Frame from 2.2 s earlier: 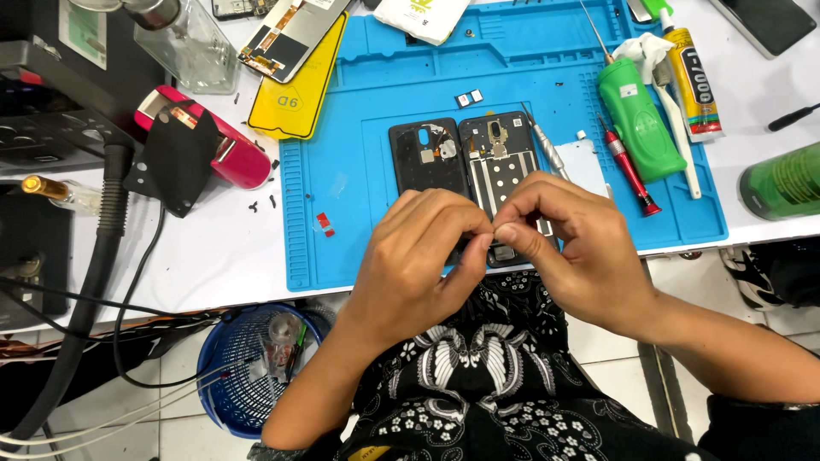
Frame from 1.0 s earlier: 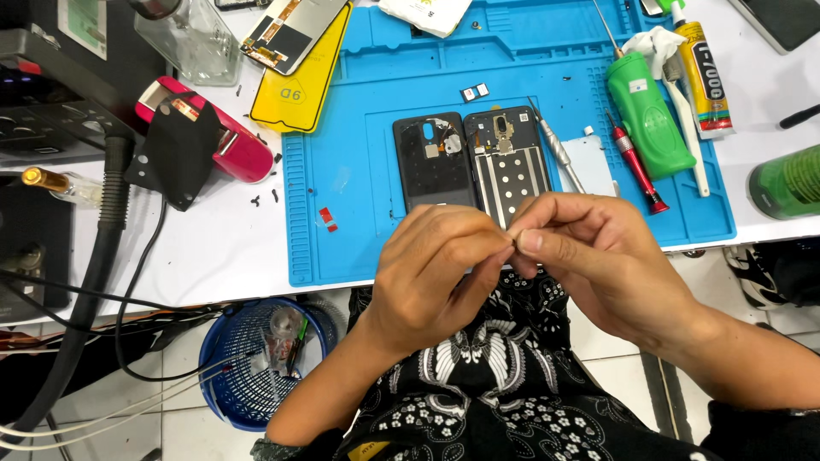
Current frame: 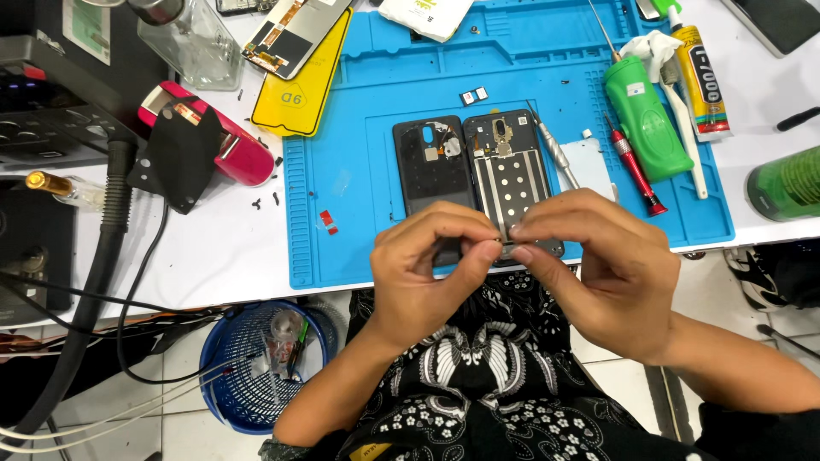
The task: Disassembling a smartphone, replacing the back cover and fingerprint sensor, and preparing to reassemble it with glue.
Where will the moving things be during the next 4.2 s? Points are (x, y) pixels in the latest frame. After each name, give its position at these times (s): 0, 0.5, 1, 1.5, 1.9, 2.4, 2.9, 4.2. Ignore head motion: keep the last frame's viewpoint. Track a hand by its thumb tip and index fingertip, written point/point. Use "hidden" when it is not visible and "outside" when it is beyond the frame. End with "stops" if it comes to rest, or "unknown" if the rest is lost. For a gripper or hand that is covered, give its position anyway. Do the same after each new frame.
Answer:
tiny piece of adhesive tape: (506, 246) (506, 249) (503, 228) (520, 135) (497, 139) (501, 143) (500, 143) hidden
left hand: (496, 242)/(493, 244) (501, 258)/(499, 254) (489, 239)/(505, 226) (395, 183)/(414, 173) (382, 182)/(404, 170) (384, 188)/(408, 173) (389, 190)/(411, 180) (395, 195)/(412, 184)
right hand: (515, 249)/(522, 237) (514, 252)/(513, 245) (506, 225)/(511, 220) (530, 139)/(524, 139) (510, 136)/(505, 137) (512, 142)/(511, 133) (513, 141)/(508, 138) (506, 135)/(508, 139)

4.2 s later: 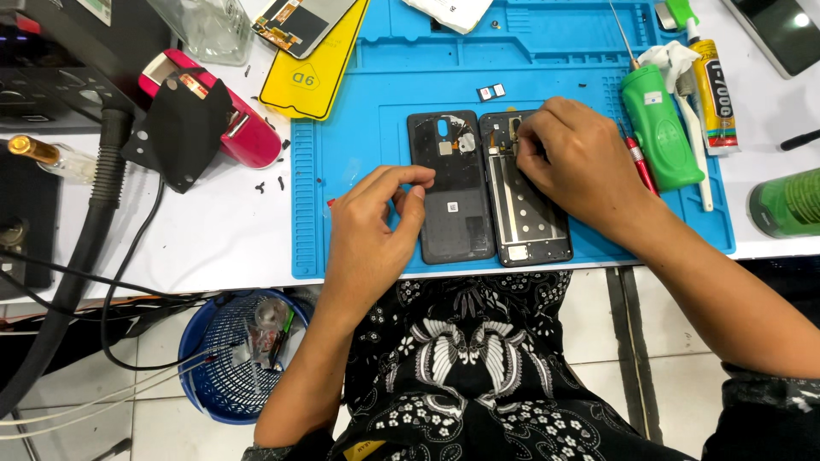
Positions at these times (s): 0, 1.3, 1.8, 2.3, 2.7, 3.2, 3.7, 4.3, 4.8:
yellow T-7000 glue tube: (715, 93) (715, 93) (715, 93) (715, 93) (715, 93) (818, 44) (727, 269) outside (737, 240)
white glue tube cap: (692, 29) (692, 29) (692, 29) (692, 29) (692, 29) outside (666, 80) (508, 211) (440, 178)
left hand: (415, 188)/(433, 177) (418, 190)/(434, 182) (426, 187)/(431, 164) (378, 218)/(381, 208) (337, 221)/(355, 203) (465, 191)/(481, 166) (565, 261)/(572, 245) (502, 219)/(504, 199) (442, 176)/(450, 178)
right hand: (526, 135)/(528, 138) (545, 131)/(524, 133) outside/(763, 216) outside (712, 126)/(698, 111) (780, 71)/outside (779, 295)/(729, 213) outside (793, 183)/(705, 220)

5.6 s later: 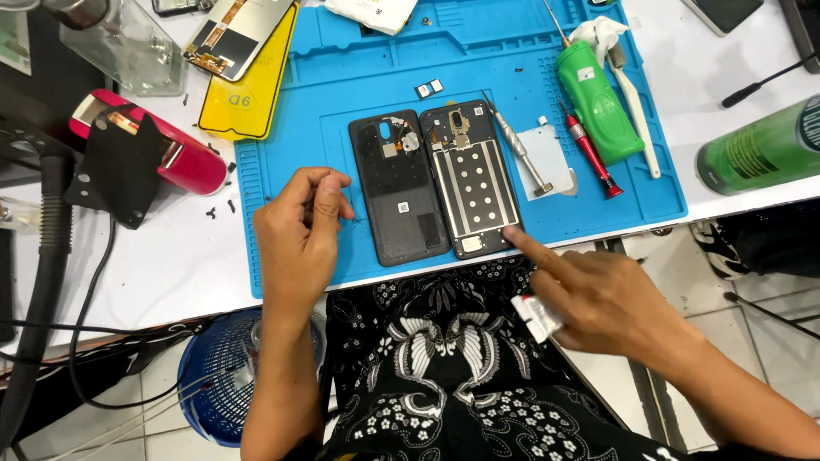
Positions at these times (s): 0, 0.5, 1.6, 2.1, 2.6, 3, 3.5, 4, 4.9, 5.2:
yellow T-7000 glue tube: (545, 315) (559, 221) (554, 217) (583, 210) (632, 195) (634, 174) (616, 145) (594, 118) (570, 67) (564, 56)
right hand: (566, 289)/(571, 305) (656, 151)/(593, 201) (611, 165)/(567, 210) (652, 160)/(601, 205) (684, 143)/(627, 191) (670, 113)/(617, 170) (647, 78)/(600, 139) (621, 44)/(586, 110) outside/(557, 64) outside/(551, 52)

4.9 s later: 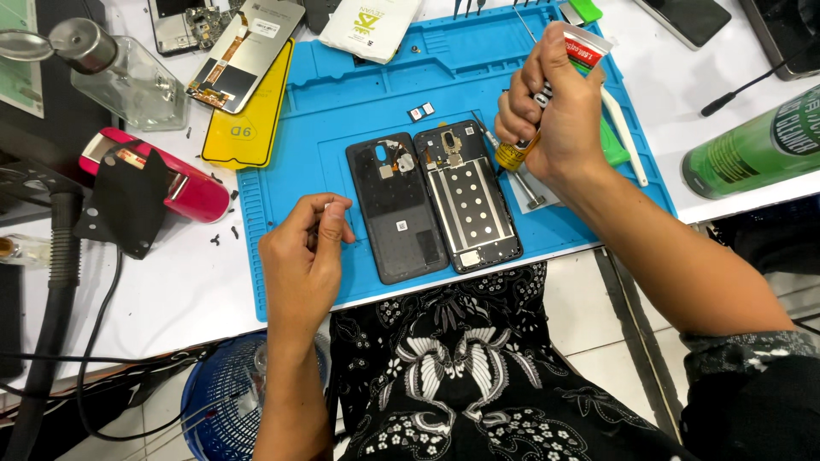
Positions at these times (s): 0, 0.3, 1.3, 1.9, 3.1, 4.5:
yellow T-7000 glue tube: (545, 97) (540, 87) (516, 49) (503, 40) (454, 49) (420, 56)
right hand: (552, 27)/(538, 87) (547, 16)/(531, 78) outside/(509, 36) outside/(497, 18) outside/(444, 27) outside/(403, 44)

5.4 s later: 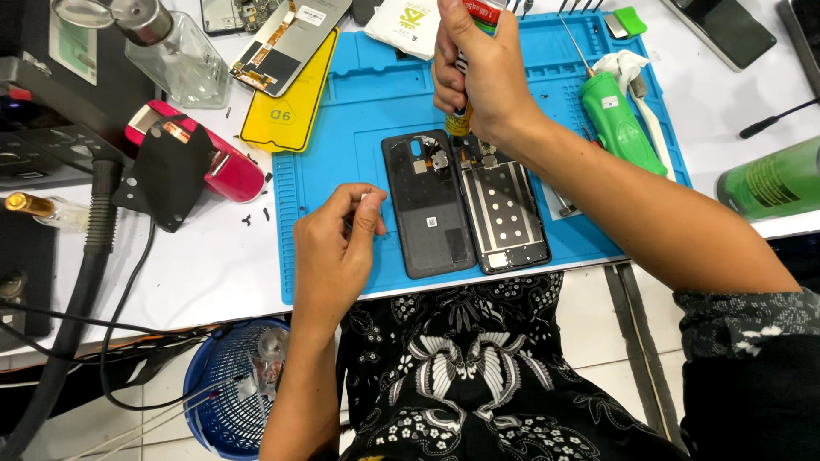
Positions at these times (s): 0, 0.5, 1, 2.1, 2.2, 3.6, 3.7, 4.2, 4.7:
yellow T-7000 glue tube: (468, 67) (491, 55) (506, 106) (504, 131) (505, 137) (519, 200) (518, 205) (524, 217) (581, 184)
right hand: outside/(454, 56) (472, 1)/(478, 39) (498, 48)/(497, 94) (495, 70)/(499, 121) (495, 79)/(501, 127) (505, 142)/(509, 190) (504, 147)/(509, 195) (511, 166)/(516, 209) (585, 182)/(576, 170)

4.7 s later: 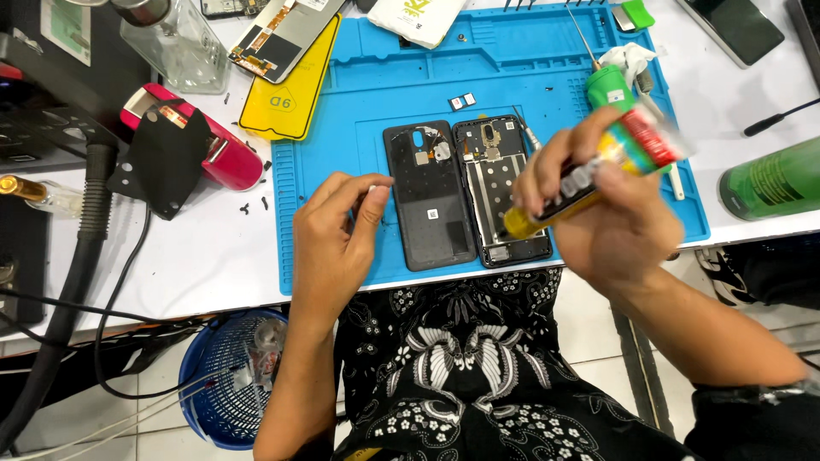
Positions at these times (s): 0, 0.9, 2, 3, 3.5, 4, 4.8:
yellow T-7000 glue tube: (589, 177) (654, 172) (672, 176) (769, 195) (706, 85) (699, 104) (744, 122)
white glue tube cap: (374, 188) (546, 238) (536, 234) (596, 226) hidden hidden (735, 182)
left hand: (382, 189)/(393, 183) (564, 254)/(545, 237) (557, 246)/(540, 231) (549, 306)/(515, 209) (392, 214)/(390, 224) (414, 206)/(389, 188) (448, 212)/(387, 194)
right hand: (594, 175)/(584, 163) (713, 134)/(668, 126) (736, 146)/(697, 132) outside/(812, 151) (660, 81)/(718, 89) (677, 87)/(727, 76) (590, 225)/(594, 198)

